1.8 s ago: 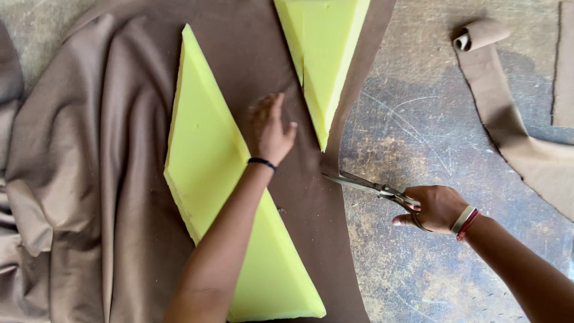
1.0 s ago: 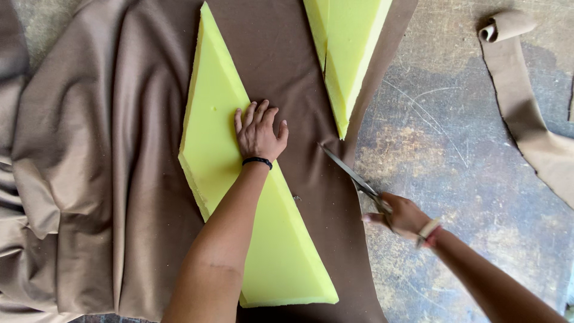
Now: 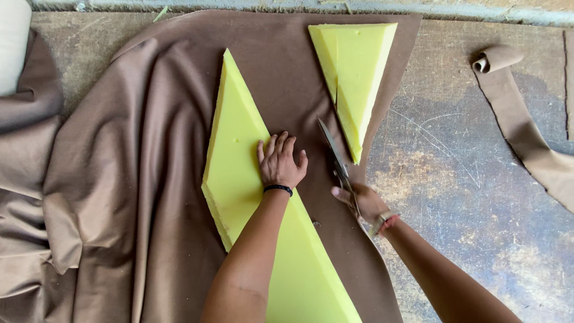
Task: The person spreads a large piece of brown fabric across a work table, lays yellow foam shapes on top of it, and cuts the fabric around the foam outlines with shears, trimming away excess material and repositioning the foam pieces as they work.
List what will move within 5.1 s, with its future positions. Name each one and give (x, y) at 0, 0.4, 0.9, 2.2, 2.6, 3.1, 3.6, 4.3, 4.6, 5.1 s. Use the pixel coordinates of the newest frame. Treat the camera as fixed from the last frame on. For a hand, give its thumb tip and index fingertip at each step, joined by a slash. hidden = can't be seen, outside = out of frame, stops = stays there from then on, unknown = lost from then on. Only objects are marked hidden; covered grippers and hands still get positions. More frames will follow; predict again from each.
large metal shears: (340, 168) (328, 145) (316, 111) (292, 37) (290, 30) (372, 122) (464, 177) (461, 184) stops
small triangular yellow foam piece: (353, 76) (353, 76) (353, 76) (353, 76) (353, 76) (353, 76) (353, 76) (359, 66) (421, 119) (427, 173)
triangular piece of brown fabric: hidden hidden hidden (331, 97) (331, 97) (331, 97) (331, 97) (331, 97) (372, 70) (396, 81)
left hand: (301, 152)/(292, 138) (304, 152)/(293, 137) (306, 151)/(293, 134) (304, 151)/(293, 137) (302, 150)/(291, 136) (300, 152)/(291, 139) (316, 157)/(309, 135) (361, 179)/(358, 150) (348, 147)/(348, 144) (350, 150)/(346, 147)
right hand: (333, 194)/(347, 205) (319, 166)/(336, 181) (307, 131)/(322, 149) (285, 62)/(306, 80) (284, 56)/(304, 73) (362, 145)/(371, 161) (433, 203)/(449, 195) (355, 125)/(358, 128) (416, 196)/(412, 191) (416, 247)/(414, 239)

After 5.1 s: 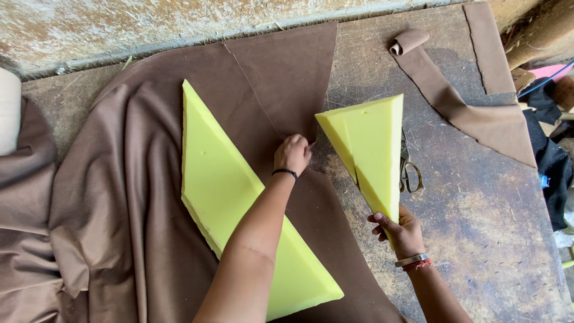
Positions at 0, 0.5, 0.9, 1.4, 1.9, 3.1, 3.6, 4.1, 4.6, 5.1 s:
small triangular yellow foam piece: (370, 148) (349, 163) (356, 218) (356, 218) (356, 218) hidden hidden hidden hidden hidden
triangular piece of brown fabric: (287, 76) (313, 92) (333, 143) (344, 168) (391, 128) (335, 161) (335, 163) (316, 157) outside outside
left hand: (308, 144)/(304, 142) (327, 149)/(331, 144) (341, 188)/(341, 186) (284, 121)/(277, 123) (299, 67)/(300, 63) (275, 178)/(269, 166) (281, 236)/(280, 229) (261, 293)/(262, 285) outside outside
right hand: (379, 216)/(379, 210) (347, 209)/(362, 202) (372, 181)/(369, 178) (390, 223)/(388, 218) (462, 177)/(462, 170) (374, 244)/(379, 242) (351, 222)/(373, 209) (337, 183)/(343, 177) outside outside

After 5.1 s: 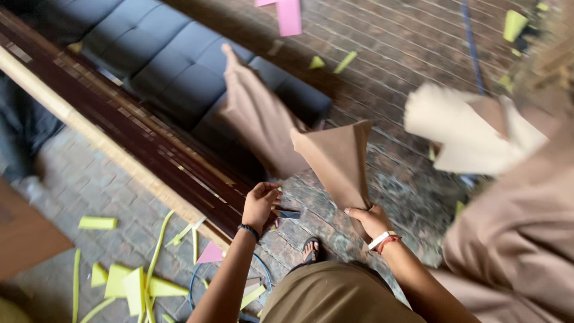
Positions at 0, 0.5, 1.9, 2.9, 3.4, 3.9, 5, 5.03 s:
triangular piece of brown fabric: (339, 160) (255, 100) (278, 152) hidden hidden hidden hidden hidden
left hand: (277, 192)/(279, 188) (231, 179)/(232, 177) (317, 219)/(321, 216) outside outside outside outside outside
right hand: (348, 210)/(350, 209) (277, 137)/(285, 139) (440, 315)/(438, 313) outside outside outside outside outside

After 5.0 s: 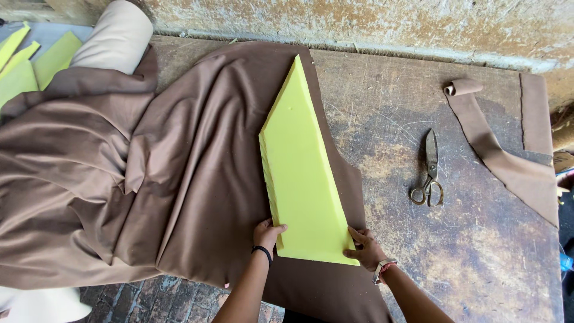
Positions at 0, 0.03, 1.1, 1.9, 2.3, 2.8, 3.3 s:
large metal shears: (431, 170) (431, 170) (436, 176) (399, 310) (384, 287) (371, 268) (363, 246)
large sheet of brown fabric: (184, 179) (184, 179) (184, 179) (184, 179) (191, 171) stops
left hand: (285, 226)/(282, 219) (284, 226)/(282, 219) (302, 259)/(295, 235) (361, 224)/(368, 228) (360, 237)/(361, 236) (368, 232)/(363, 236) (372, 229)/(371, 229)
right hand: (342, 252)/(346, 225) (342, 252)/(346, 225) (420, 197)/(435, 183) outside (374, 317)/(392, 322) (358, 289)/(377, 302) (348, 258)/(366, 271)

